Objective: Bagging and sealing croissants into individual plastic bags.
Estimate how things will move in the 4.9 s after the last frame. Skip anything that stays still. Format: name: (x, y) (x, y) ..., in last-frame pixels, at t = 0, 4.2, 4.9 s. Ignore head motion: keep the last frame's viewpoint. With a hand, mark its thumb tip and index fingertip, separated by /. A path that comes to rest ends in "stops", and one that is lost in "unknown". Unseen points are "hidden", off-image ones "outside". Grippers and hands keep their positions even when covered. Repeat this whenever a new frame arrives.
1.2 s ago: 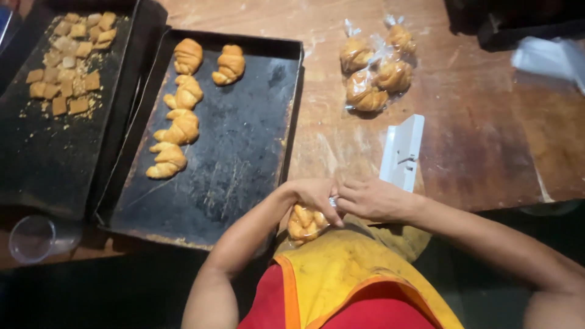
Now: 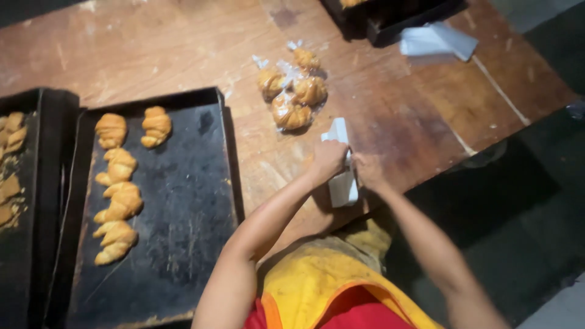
clear bag of croissants: (331, 157) (363, 92) (363, 92)
clear plastic bag: hidden (411, 129) (423, 119)
left hand: (345, 159)/(343, 155) (404, 132)/(400, 133) (414, 127)/(413, 121)

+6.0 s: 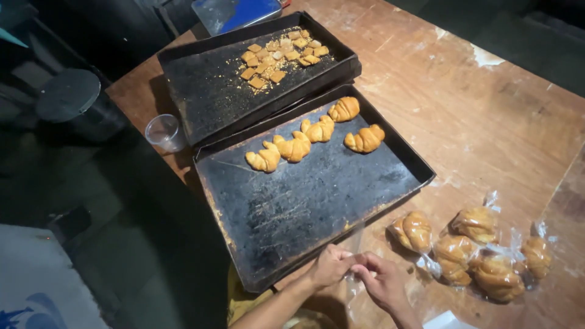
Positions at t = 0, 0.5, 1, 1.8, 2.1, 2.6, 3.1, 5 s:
clear plastic bag: (354, 256) (343, 122) (340, 136) (308, 214) (343, 216) (332, 234) (329, 259) (320, 266)
golden ridged croissant: (366, 139) (350, 144) (361, 160) (351, 268) (369, 274) (377, 313) (352, 287) (325, 257)
pale golden croissant: (319, 129) (309, 126) (319, 158) (335, 262) (354, 267) (354, 312) (340, 293) (310, 253)
left hand: (356, 255)/(353, 267) (323, 127)/(320, 122) (312, 148)/(317, 145) (320, 240)/(338, 223) (336, 239)/(353, 235) (313, 226)/(311, 220) (334, 281)/(334, 276) outside
right hand: (355, 264)/(357, 258) (364, 152)/(360, 130) (366, 157)/(363, 155) (315, 286)/(374, 263) (336, 283)/(388, 271) (344, 327)/(390, 293) (336, 302)/(369, 281) (330, 290)/(329, 269)

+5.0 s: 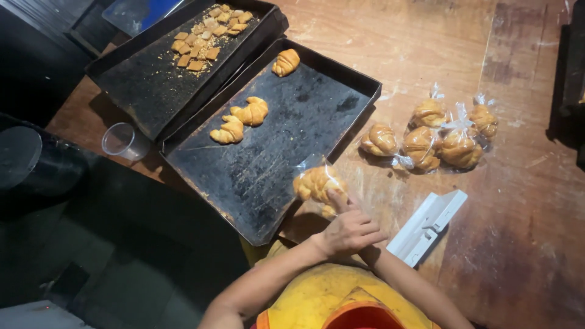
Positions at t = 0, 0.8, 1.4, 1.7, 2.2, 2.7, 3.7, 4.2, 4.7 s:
clear plastic bag: (322, 186) (350, 202) (341, 203) (351, 205) (340, 227) (326, 253) (331, 269) (353, 258) (384, 256)
golden ridged croissant: (324, 183) (353, 199) (343, 196) (360, 201) (342, 230) (331, 256) (320, 268) (357, 260) (388, 257)
pale golden croissant: (311, 186) (336, 199) (328, 196) (345, 201) (331, 235) (314, 262) (313, 273) (342, 253) (373, 256)
left hand: (372, 242)/(383, 236) (325, 186)/(333, 175) (317, 202)/(334, 189) (325, 205)/(349, 198) (348, 212)/(351, 199) (333, 248)/(366, 209) (374, 277)/(370, 269) (390, 265)/(382, 271) (416, 261)/(413, 265)
right hand: (338, 207)/(331, 192) (354, 209)/(352, 196) (373, 211)/(374, 197) (369, 227)/(384, 177) (346, 215)/(351, 209) (335, 229)/(332, 226) (383, 268)/(378, 261) (398, 275)/(412, 249) (438, 268)/(441, 263)

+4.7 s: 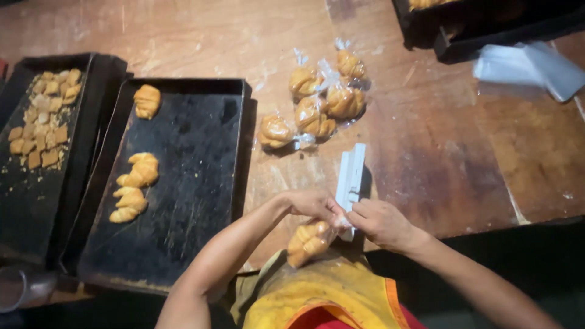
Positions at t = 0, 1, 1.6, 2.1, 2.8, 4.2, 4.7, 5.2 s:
clear plastic bag: (311, 240) (326, 168) (323, 171) (329, 171) (283, 125) (285, 110) stops
golden ridged croissant: (314, 239) (317, 166) (318, 169) (325, 169) (283, 125) (285, 110) stops
pale golden croissant: (302, 247) hidden hidden hidden hidden (285, 110) stops
pair of croissants: (134, 187) (134, 187) (134, 187) (134, 187) (134, 187) (134, 187) (138, 194) (160, 189)
black baking tray: (166, 183) (166, 183) (166, 183) (166, 183) (166, 183) (188, 203) (179, 184) (179, 184)
left hand: (340, 226)/(340, 229) (355, 184)/(352, 172) (350, 183)/(351, 177) (346, 185)/(355, 174) (298, 136)/(297, 118) (243, 219)/(240, 206) (168, 183)/(138, 172) (128, 205)/(149, 184)
right hand: (355, 225)/(354, 219) (373, 187)/(367, 194) (368, 188)/(367, 202) (368, 191)/(364, 204) (369, 189)/(369, 185) unknown

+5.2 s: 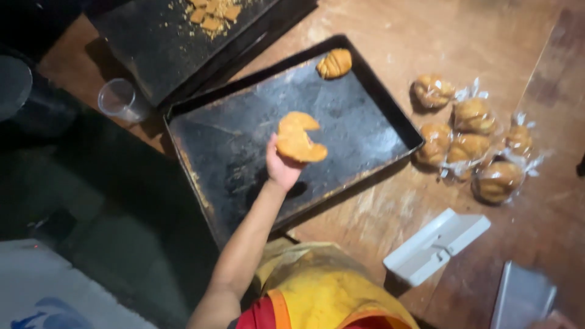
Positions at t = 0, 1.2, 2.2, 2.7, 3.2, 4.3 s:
pair of croissants: (298, 139) (372, 261) (524, 320) outside outside (417, 262)
clear plastic bag: hidden hidden hidden hidden (584, 279) (388, 218)
left hand: (272, 135)/(296, 129) (352, 196)/(374, 221) (472, 264)/(472, 291) (558, 270)/(568, 267) (546, 266)/(549, 263) (370, 217)/(370, 219)
right hand: (569, 303)/(576, 300) (377, 291)/(378, 254) (455, 303)/(518, 304) outside (478, 325)/outside (405, 282)/(418, 238)

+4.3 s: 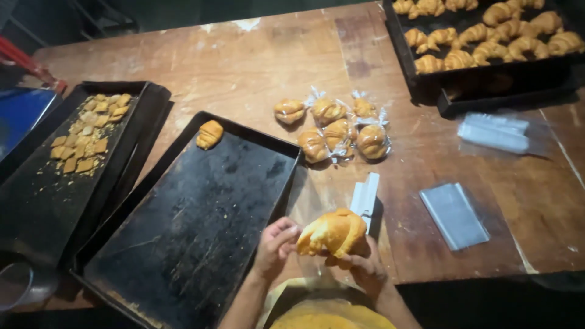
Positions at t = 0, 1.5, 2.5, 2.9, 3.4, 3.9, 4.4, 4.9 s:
pair of croissants: (333, 234) (293, 248) (284, 215) (281, 227) (305, 250) (295, 287) (281, 295) (281, 313)
clear plastic bag: (309, 219) (229, 255) (289, 226) (284, 226) (304, 254) (292, 272) (287, 289) (283, 310)
left hand: (295, 228)/(297, 230) (276, 242)/(273, 237) (333, 286)/(332, 271) (277, 244)/(285, 206) (286, 250)/(310, 236) (298, 303)/(301, 232) (302, 290)/(307, 280) (320, 302)/(326, 301)
right hand: (344, 258)/(337, 219) (294, 264)/(298, 231) (303, 247)/(301, 235) (293, 244)/(293, 239) (310, 284)/(320, 221) (287, 270)/(285, 260) (296, 261)/(291, 237) (319, 309)/(300, 283)

